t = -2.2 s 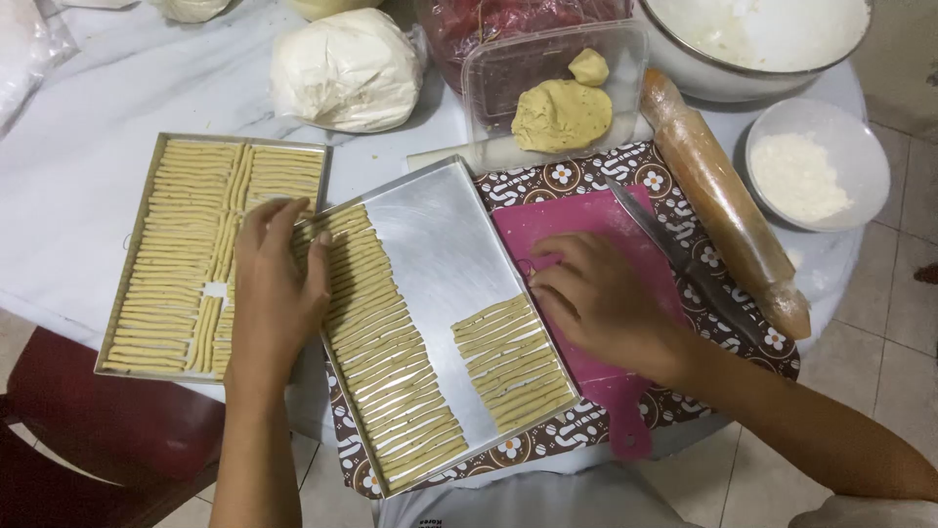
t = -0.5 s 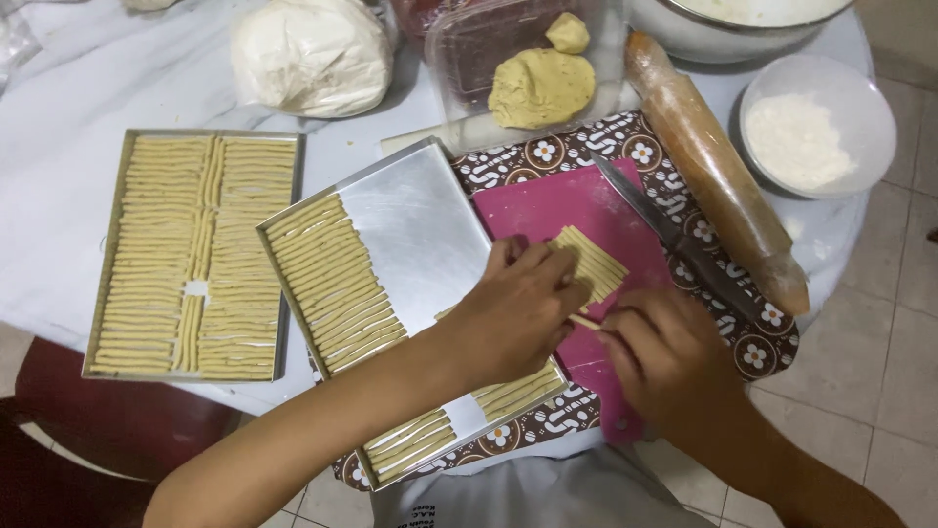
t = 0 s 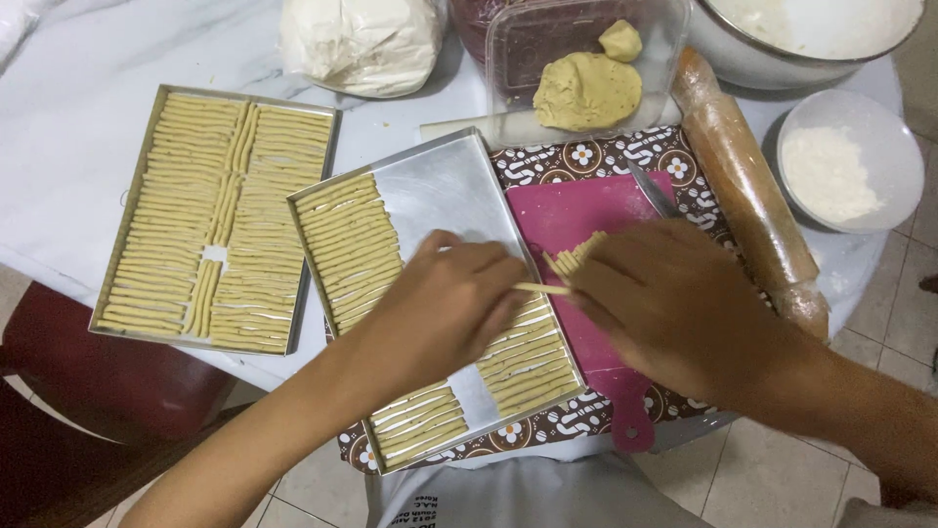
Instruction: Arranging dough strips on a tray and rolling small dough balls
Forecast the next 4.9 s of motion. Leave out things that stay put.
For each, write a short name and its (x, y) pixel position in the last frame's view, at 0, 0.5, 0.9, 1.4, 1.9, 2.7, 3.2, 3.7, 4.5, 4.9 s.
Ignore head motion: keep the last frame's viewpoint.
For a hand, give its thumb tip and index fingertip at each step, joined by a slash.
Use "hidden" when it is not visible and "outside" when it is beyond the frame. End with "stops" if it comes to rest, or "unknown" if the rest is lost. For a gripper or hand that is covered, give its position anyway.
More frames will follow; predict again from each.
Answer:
thin yellow dough strip: (539, 287) (484, 284) (485, 286) (486, 287) (488, 288) hidden hidden hidden (491, 289) (491, 289)
thin yellow dough strip: hidden hidden hidden hidden hidden (574, 278) (589, 290) (594, 288) (495, 267) (477, 271)
left hand: (523, 297)/(517, 292) (447, 291)/(448, 297) (449, 299)/(462, 282) (449, 294)/(453, 295) (449, 299)/(456, 298) (551, 268)/(549, 240) (568, 266)/(575, 242) (567, 255)/(602, 246) (471, 274)/(459, 277) (440, 286)/(442, 283)
right hand: (571, 285)/(587, 297) (506, 259)/(526, 270) (511, 261)/(527, 273) (528, 257)/(531, 268) (529, 259)/(527, 268) (620, 253)/(617, 234) (661, 273)/(662, 261) (656, 275)/(656, 259) (526, 280)/(528, 268) (503, 262)/(505, 255)

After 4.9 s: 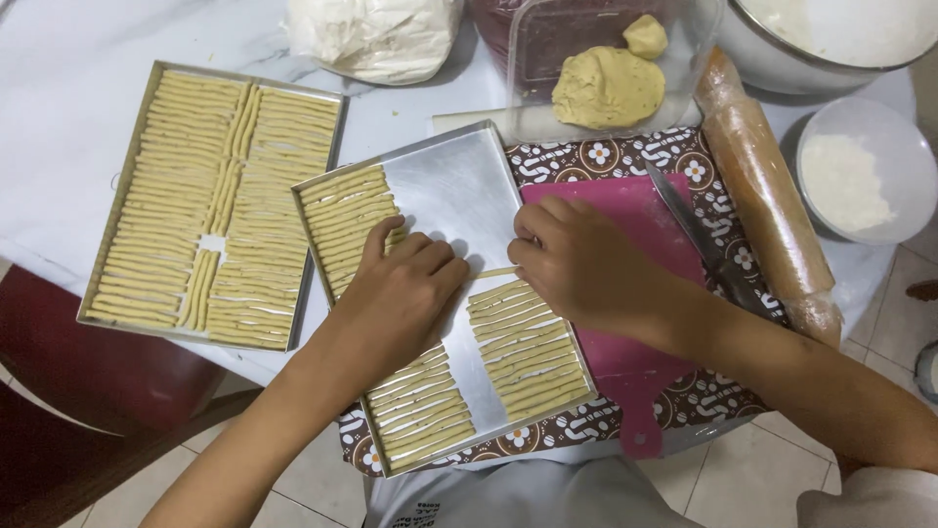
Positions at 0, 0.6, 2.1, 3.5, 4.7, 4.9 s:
thin yellow dough strip: hidden hidden (619, 291) (627, 297) (502, 270) (501, 271)
left hand: (456, 287)/(457, 284) (470, 296)/(465, 289) (601, 279)/(594, 249) (585, 278)/(629, 268) (473, 286)/(477, 280) (472, 287)/(473, 282)
right hand: (521, 264)/(523, 257) (537, 261)/(547, 263) (697, 279)/(697, 261) (655, 308)/(652, 294) (540, 247)/(552, 268) (544, 248)/(550, 267)

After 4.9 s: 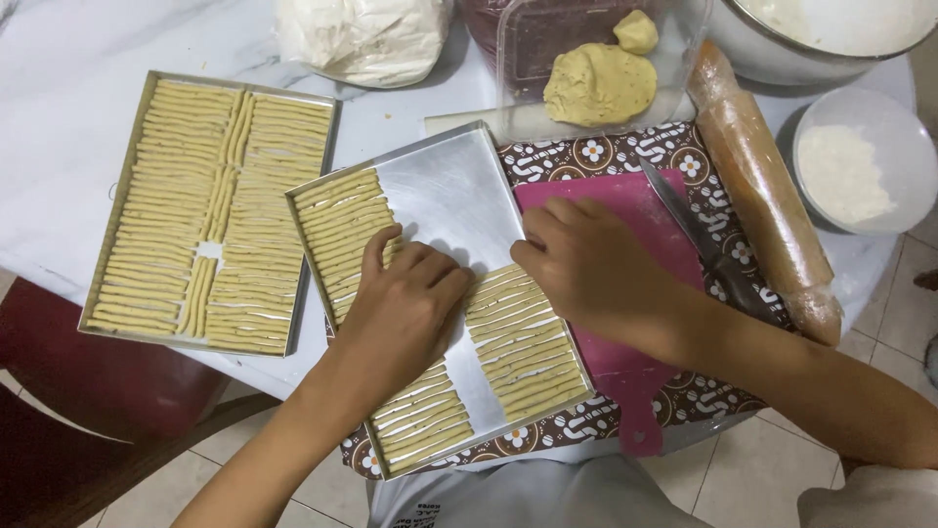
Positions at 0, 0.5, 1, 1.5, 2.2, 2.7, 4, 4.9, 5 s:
thin yellow dough strip: hidden hidden hidden (605, 284) (605, 284) (608, 284) (581, 296) (494, 267) (494, 266)
left hand: (466, 289)/(467, 285) (461, 292)/(467, 285) (450, 282)/(452, 265) (590, 276)/(578, 245) (590, 269)/(594, 242) (589, 267)/(604, 240) (554, 300)/(554, 300) (463, 281)/(467, 283) (463, 281)/(464, 283)
right hand: (537, 249)/(544, 269) (529, 244)/(532, 264) (587, 237)/(587, 254) (698, 252)/(696, 242) (692, 259)/(697, 253) (688, 266)/(695, 254) (606, 304)/(606, 301) (536, 248)/(532, 259) (532, 245)/(530, 255)

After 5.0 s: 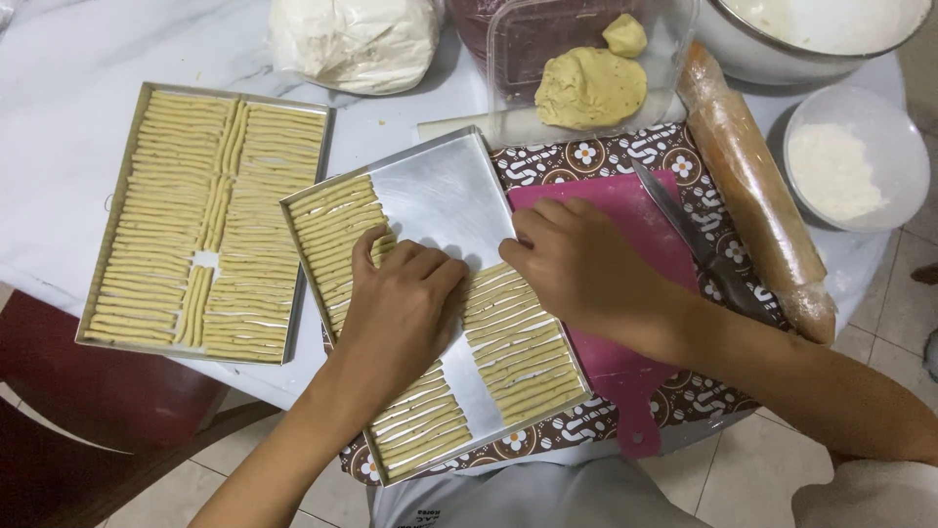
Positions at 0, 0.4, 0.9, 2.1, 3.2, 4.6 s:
thin yellow dough strip: hidden hidden hidden (612, 282) (626, 287) (486, 257)
left hand: (457, 285)/(459, 288) (459, 283)/(460, 286) (454, 283)/(455, 286) (585, 272)/(571, 239) (572, 282)/(626, 247) (452, 274)/(456, 276)
right hand: (525, 249)/(523, 259) (520, 241)/(524, 260) (531, 244)/(530, 254) (710, 242)/(709, 229) (661, 300)/(660, 293) (528, 236)/(524, 246)

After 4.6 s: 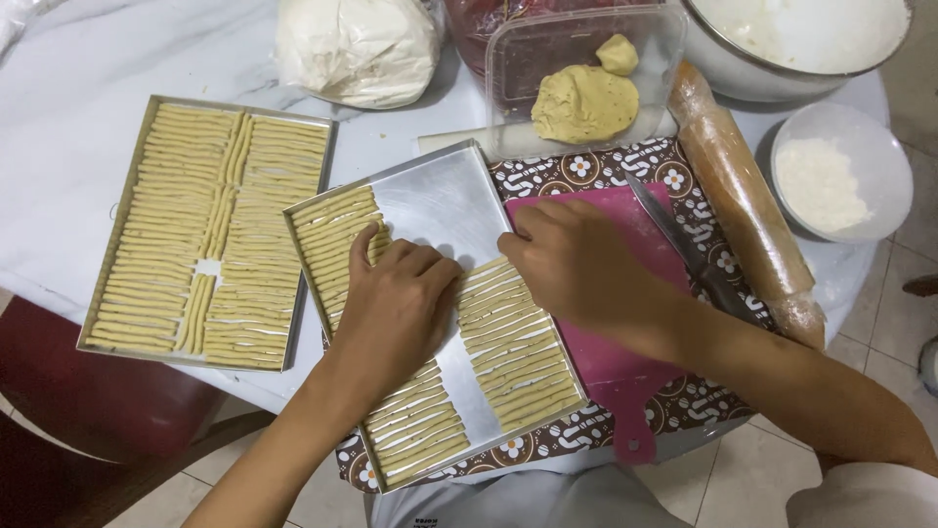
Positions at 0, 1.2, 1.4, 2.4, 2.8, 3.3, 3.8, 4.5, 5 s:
thin yellow dough strip: hidden hidden hidden (601, 291) (601, 291) (601, 291) (611, 293) (600, 317) (506, 262)
left hand: (451, 284)/(455, 285) (447, 285)/(454, 285) (446, 285)/(449, 287) (554, 280)/(545, 262) (610, 310)/(589, 261) (601, 285)/(601, 253) (603, 276)/(611, 257) (575, 326)/(571, 332) (479, 289)/(471, 301)
right hand: (524, 246)/(520, 256) (522, 249)/(515, 249) (520, 248)/(514, 250) (647, 216)/(657, 199) (735, 269)/(733, 250) (730, 270)/(727, 258) (719, 273)/(716, 263) (635, 316)/(637, 321) (569, 266)/(568, 278)

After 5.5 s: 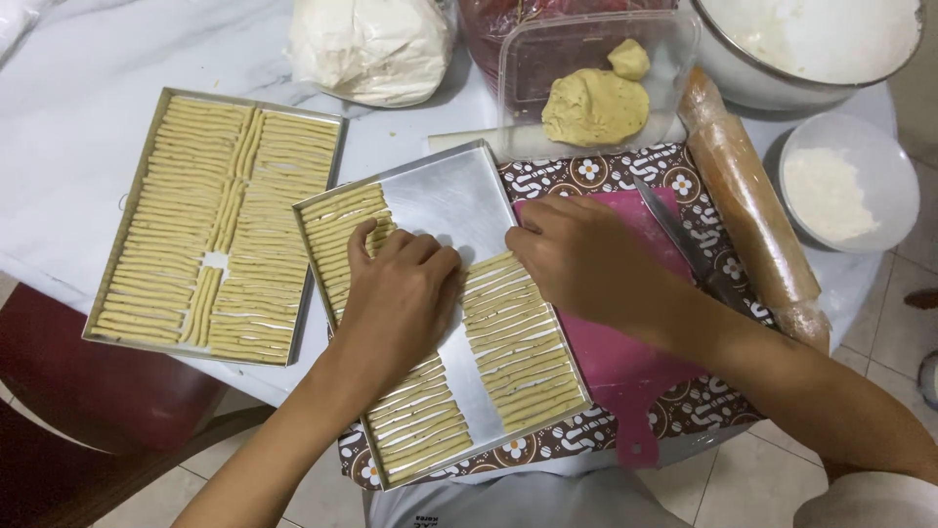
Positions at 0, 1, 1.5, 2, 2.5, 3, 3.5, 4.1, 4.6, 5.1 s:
thin yellow dough strip: hidden hidden hidden (635, 291) (644, 292) (642, 301) (634, 312) (500, 260) (487, 253) (488, 252)
left hand: (457, 278)/(454, 278) (447, 281)/(450, 279) (488, 263)/(479, 267) (623, 303)/(607, 258) (624, 287)/(617, 265) (602, 306)/(604, 296) (584, 317)/(597, 323) (469, 282)/(475, 276) (455, 269)/(461, 269) (453, 274)/(455, 273)
right hand: (521, 244)/(531, 251) (522, 247)/(535, 250) (606, 244)/(601, 229) (704, 264)/(700, 256) (705, 270)/(703, 265) (683, 290)/(684, 284) (652, 312)/(656, 318) (537, 247)/(547, 259) (520, 239)/(527, 248) (515, 236)/(519, 240)

